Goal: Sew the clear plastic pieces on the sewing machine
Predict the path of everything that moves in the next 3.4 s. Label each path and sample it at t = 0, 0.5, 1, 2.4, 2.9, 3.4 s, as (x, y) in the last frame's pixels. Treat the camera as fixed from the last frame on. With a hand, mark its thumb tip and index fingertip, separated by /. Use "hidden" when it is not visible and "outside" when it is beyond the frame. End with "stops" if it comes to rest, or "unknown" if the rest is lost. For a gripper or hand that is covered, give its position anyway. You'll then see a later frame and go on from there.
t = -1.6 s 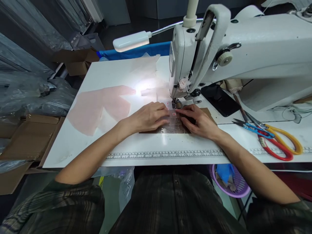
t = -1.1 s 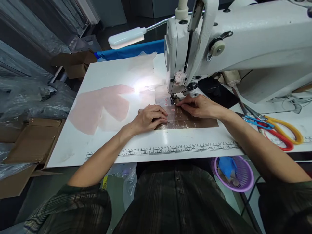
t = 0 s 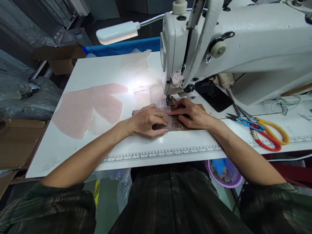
translucent pale pink piece: (161, 106) (159, 104) (157, 101) (152, 89) (148, 87) (143, 79)
left hand: (168, 132)/(168, 129) (164, 131)/(167, 125) (164, 128)/(167, 119) (164, 120)/(167, 106) (164, 116)/(165, 100) (157, 84)/(152, 89)
right hand: (178, 116)/(167, 115) (176, 116)/(167, 110) (176, 117)/(166, 111) (180, 107)/(174, 107) (179, 108)/(177, 105) (180, 110)/(176, 108)

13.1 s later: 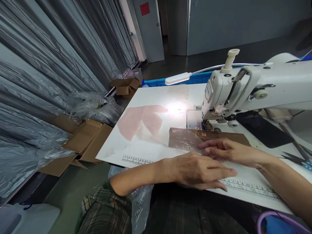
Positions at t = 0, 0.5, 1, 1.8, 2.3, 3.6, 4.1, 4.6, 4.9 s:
translucent pale pink piece: (193, 144) (212, 168) (202, 145) (185, 142) (190, 145) (185, 144) (186, 143) stops
left hand: (224, 181)/(228, 169) (191, 157)/(208, 151) (186, 134)/(188, 130) (185, 136)/(179, 122) (187, 137)/(180, 123) (192, 169)/(195, 172) (190, 167)/(190, 171) (193, 167)/(197, 165) (194, 166)/(194, 167)
right hand: (205, 152)/(197, 152) (233, 164)/(219, 161) unknown

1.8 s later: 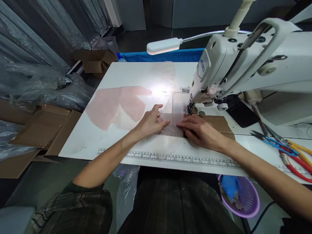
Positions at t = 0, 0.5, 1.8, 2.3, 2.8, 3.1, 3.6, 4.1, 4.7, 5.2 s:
translucent pale pink piece: (171, 129) (175, 131) (171, 131) (171, 130) (174, 129) (172, 128) (174, 127) (176, 126) (180, 126) (179, 124)
left hand: (170, 122)/(164, 107) (172, 123)/(165, 107) (178, 156)/(180, 158) (176, 154)/(176, 158) (178, 153)/(183, 151) (179, 152)/(180, 153) (182, 148)/(181, 148) (182, 149)/(185, 149) (186, 134)/(184, 126) (186, 118)/(187, 111)
right hand: (186, 127)/(177, 123) (193, 124)/(183, 120) (190, 126)/(181, 120) (190, 127)/(181, 122) (197, 125)/(186, 121) (193, 127)/(182, 121) (196, 126)/(184, 121) (198, 125)/(186, 121) (198, 131)/(186, 130) (197, 128)/(186, 123)

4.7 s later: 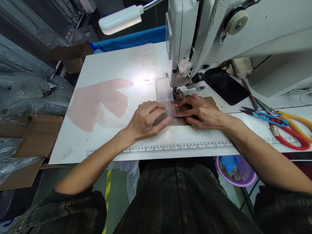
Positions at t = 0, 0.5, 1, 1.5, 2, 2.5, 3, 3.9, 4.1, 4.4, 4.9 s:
translucent pale pink piece: (165, 116) (165, 114) (165, 114) (165, 115) (166, 113) (166, 107) (166, 103) (163, 106) (165, 102) stops
left hand: (170, 124)/(168, 116) (171, 107)/(173, 98) (171, 109)/(175, 98) (171, 108)/(173, 98) (171, 114)/(173, 107) (171, 110)/(172, 102) (169, 109)/(170, 106) (172, 124)/(172, 118) (171, 120)/(172, 120) (172, 125)/(173, 125) (171, 124)/(171, 125)
right hand: (184, 118)/(173, 119) (183, 115)/(172, 112) (184, 114)/(171, 110) (184, 114)/(172, 111) (183, 113)/(173, 109) (183, 112)/(173, 108) (186, 107)/(176, 102) (176, 120)/(175, 123) (182, 110)/(176, 108) (183, 109)/(174, 104) (185, 110)/(174, 106)

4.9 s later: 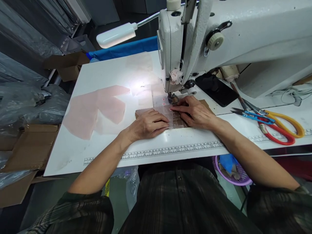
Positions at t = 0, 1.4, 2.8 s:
translucent pale pink piece: (160, 107) (158, 102) (156, 97)
left hand: (168, 128)/(168, 128) (165, 131)/(168, 127) (166, 124)/(170, 112)

